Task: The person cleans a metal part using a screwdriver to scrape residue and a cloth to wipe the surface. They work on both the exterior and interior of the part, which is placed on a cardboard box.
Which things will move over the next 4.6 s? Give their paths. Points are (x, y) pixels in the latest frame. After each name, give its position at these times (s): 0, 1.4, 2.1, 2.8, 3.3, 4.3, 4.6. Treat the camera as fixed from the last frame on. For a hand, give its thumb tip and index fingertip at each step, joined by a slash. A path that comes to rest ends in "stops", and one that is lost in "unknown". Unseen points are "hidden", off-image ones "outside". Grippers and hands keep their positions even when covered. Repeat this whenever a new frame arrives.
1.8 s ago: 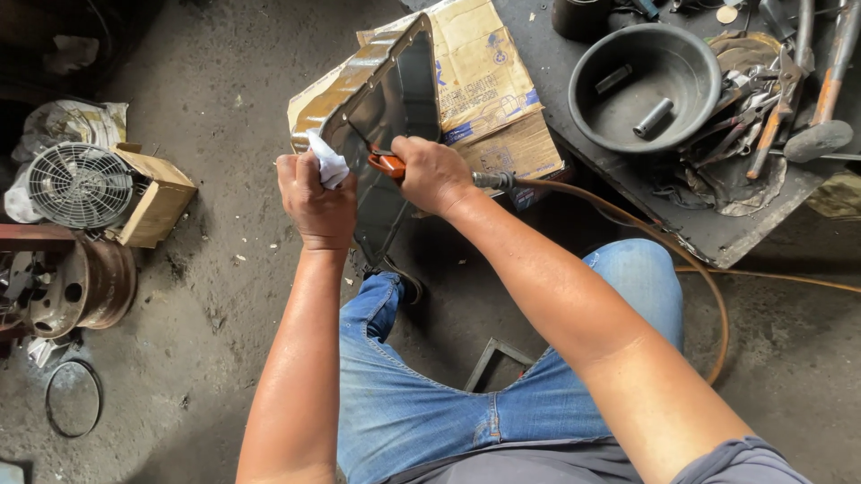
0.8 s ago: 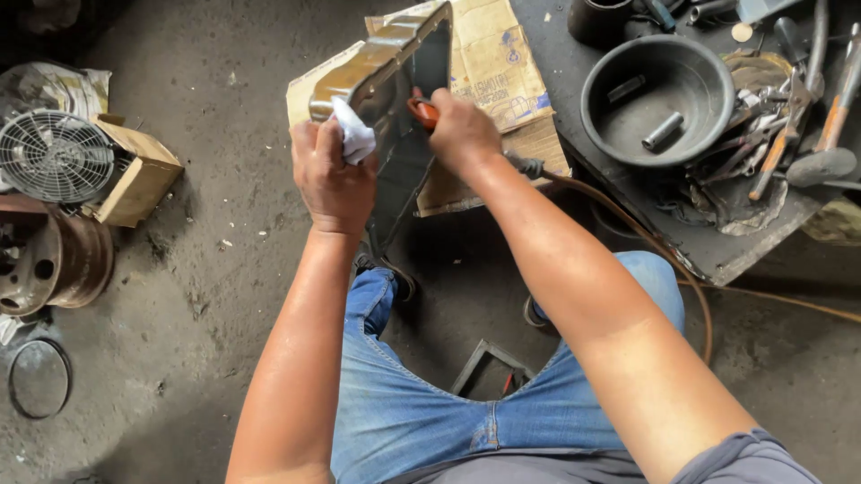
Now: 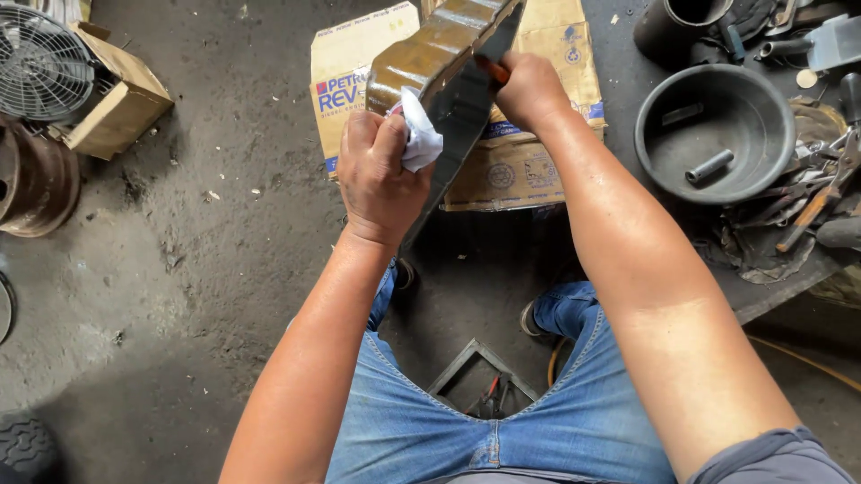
metal oil pan: (441, 83) (468, 74) (475, 83) (487, 77) (488, 91) (492, 97) (504, 90)
orange air blow gun with hose: (498, 73) (513, 79) (552, 60) (528, 100) (492, 121) (481, 143) (507, 125)
white cloth: (420, 133) (466, 164) (455, 165) (456, 161) (452, 167) (443, 163) (470, 174)
left hand: (422, 137)/(409, 126) (451, 163)/(451, 152) (453, 166)/(443, 154) (450, 161)/(446, 153) (455, 160)/(444, 166) (444, 155)/(441, 163) (475, 165)/(462, 172)
right hand: (496, 86)/(497, 88) (521, 93)/(521, 93) (558, 81)/(553, 88) (538, 122)/(532, 122) (492, 136)/(497, 127) (491, 156)/(498, 151) (515, 142)/(524, 136)

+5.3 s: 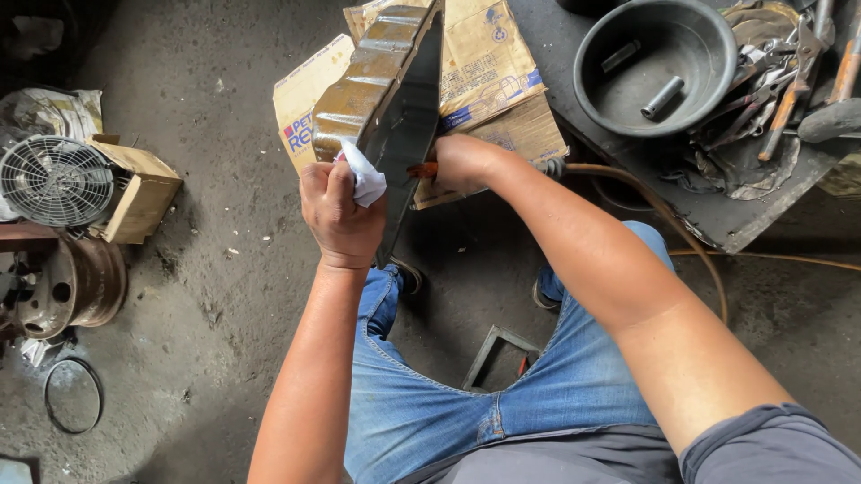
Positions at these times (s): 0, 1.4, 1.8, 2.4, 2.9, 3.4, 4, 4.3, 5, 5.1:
metal oil pan: (387, 108) (390, 117) (384, 120) (377, 124) (372, 134) (366, 142) (367, 150) (376, 153) (370, 144) (367, 143)
orange air blow gun with hose: (424, 171) (403, 146) (405, 166) (401, 140) (434, 139) (432, 165) (432, 208) (435, 238) (439, 253) (438, 244)
white cloth: (365, 176) (330, 178) (328, 178) (328, 174) (332, 173) (339, 177) (319, 169) (337, 162) stops
left hand: (367, 170)/(355, 174) (342, 180)/(331, 174) (336, 182)/(326, 178) (336, 180)/(326, 181) (341, 177)/(325, 179) (347, 174)/(330, 185) (338, 158)/(324, 177) (361, 154)/(335, 171) (357, 164)/(331, 153) (358, 168)/(333, 155)
right hand: (432, 192)/(435, 179) (420, 162)/(414, 159) (429, 178)/(415, 171) (407, 159)/(411, 148) (424, 159)/(432, 148) (419, 177)/(443, 186) (423, 232)/(445, 220) (437, 261)/(450, 247) (453, 265)/(454, 255) (451, 253)/(457, 244)

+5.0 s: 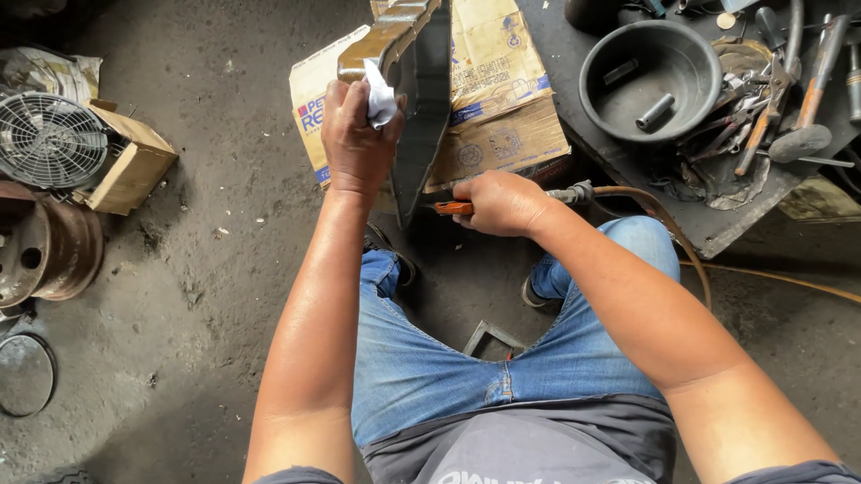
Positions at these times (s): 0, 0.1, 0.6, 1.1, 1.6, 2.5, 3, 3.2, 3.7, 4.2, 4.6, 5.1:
metal oil pan: (408, 87) (405, 86) (404, 80) (409, 56) (421, 55) (421, 57) (418, 58) (418, 60) (414, 64) (417, 66) (409, 58) (399, 55)
orange air blow gun with hose: (455, 208) (453, 202) (456, 173) (446, 162) (440, 150) (426, 144) (431, 119) (444, 109) (466, 70) (471, 87) (470, 71) (502, 57)
white cloth: (379, 98) (381, 101) (381, 102) (397, 114) (413, 154) (386, 132) (388, 131) (390, 134) (390, 142) (392, 148) (383, 136) (386, 129)
left hand: (393, 107)/(372, 90) (393, 111)/(374, 91) (390, 122)/(374, 96) (411, 117)/(392, 113) (413, 143)/(407, 140) (398, 128)/(390, 120) (398, 127)/(392, 119) (397, 130)/(393, 121) (400, 142)/(393, 120) (401, 147)/(393, 128) (393, 140)/(387, 117) (395, 130)/(384, 128)
right hand: (466, 221)/(468, 213) (465, 210)/(471, 204) (470, 186)/(470, 180) (459, 165)/(460, 161) (451, 139)/(452, 151) (440, 155)/(439, 146) (451, 127)/(442, 124) (457, 116)/(453, 116) (463, 74)/(470, 79) (475, 96)/(478, 98) (469, 78)/(479, 87) (478, 73)/(493, 75)

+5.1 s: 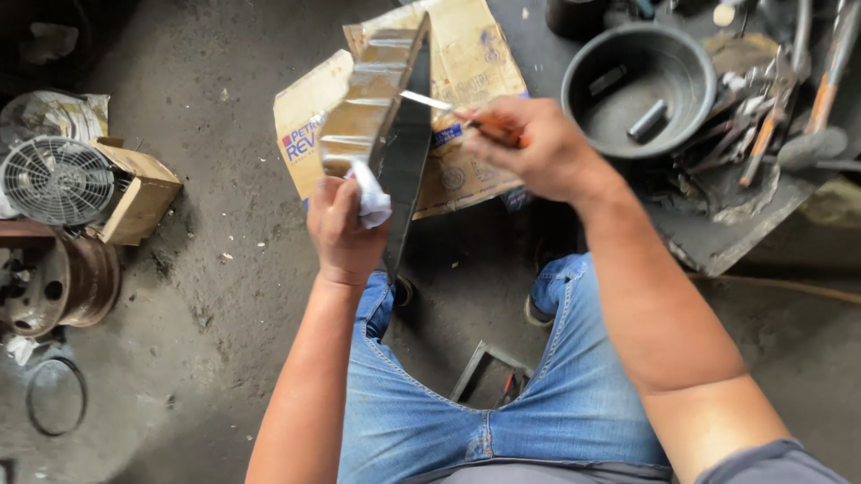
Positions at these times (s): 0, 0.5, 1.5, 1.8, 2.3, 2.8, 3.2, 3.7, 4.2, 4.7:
metal oil pan: (381, 121) (357, 157) (341, 198) (348, 196) (347, 202) (355, 211) (359, 212) (354, 218) (353, 217) (350, 212)
orange air blow gun with hose: (492, 128) (454, 106) (414, 82) (425, 130) (449, 108) (460, 81) (458, 164) (451, 142) (450, 76) (449, 33)
white cloth: (371, 198) (403, 220) (398, 261) (401, 258) (406, 265) (428, 284) (435, 278) (430, 283) stops
left hand: (382, 197)/(369, 199) (393, 216)/(387, 226) (379, 256)/(382, 254) (393, 259)/(383, 258) (397, 262)/(389, 263) (408, 278)/(413, 273) (421, 274)/(417, 274) (416, 275)/(411, 278) stops
right hand: (467, 146)/(483, 145) (440, 150)/(472, 143) (414, 120)/(444, 118) (427, 172)/(426, 172) (455, 144)/(482, 142) (461, 115)/(484, 102) (464, 210)/(490, 196) (462, 181)/(497, 173) (458, 110)/(492, 95) (454, 62)/(480, 47)

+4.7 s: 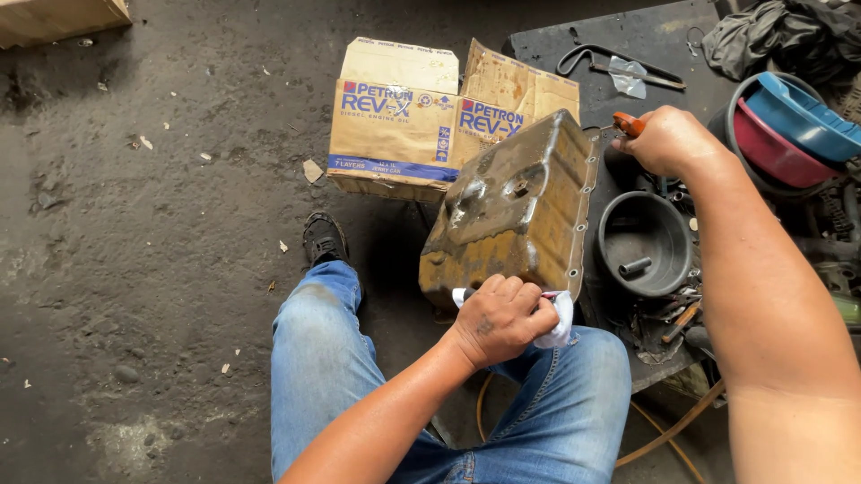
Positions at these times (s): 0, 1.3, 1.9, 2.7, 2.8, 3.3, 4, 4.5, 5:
metal oil pan: (511, 212) (495, 234) (492, 235) (490, 237) (486, 234) (475, 218) stops
orange air blow gun with hose: (628, 125) (614, 201) (586, 188) (565, 185) (566, 191) (611, 179) (552, 158) (547, 173) (583, 141)
white cloth: (557, 320) (553, 334) (560, 334) (563, 338) (559, 338) (551, 327) stops
left hand: (544, 307)/(543, 303) (542, 317)/(538, 318) (546, 322)/(541, 325) (549, 329)/(543, 331) (547, 329)/(540, 331) (546, 326)/(536, 324) stops
right hand: (617, 148)/(637, 152) (605, 232)/(615, 231) (579, 213)/(597, 216) (563, 217)/(596, 220) (560, 219)/(600, 225) (596, 213)/(611, 213) (546, 187)/(584, 189) (544, 197)/(589, 196) (592, 169)/(610, 170)

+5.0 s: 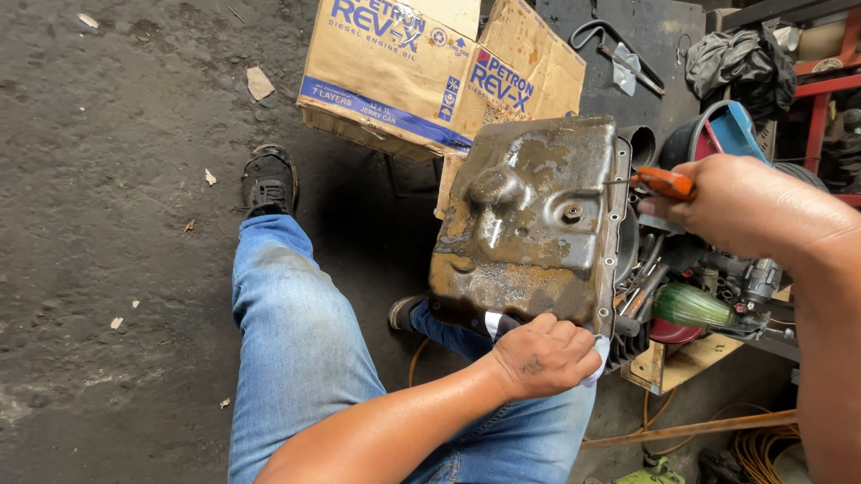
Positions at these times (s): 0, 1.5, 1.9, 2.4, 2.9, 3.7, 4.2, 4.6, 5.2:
orange air blow gun with hose: (662, 183) (609, 178) (585, 194) (669, 229) (625, 249) (546, 269) (711, 304) (730, 300) (718, 211)
right hand: (665, 216)/(674, 220) (599, 210)/(619, 219) (587, 223)/(615, 236) (662, 263)/(663, 262) (613, 279)/(629, 281) (552, 299)/(563, 295) (684, 337)/(694, 336) (708, 332)/(710, 327) (701, 235)/(690, 218)

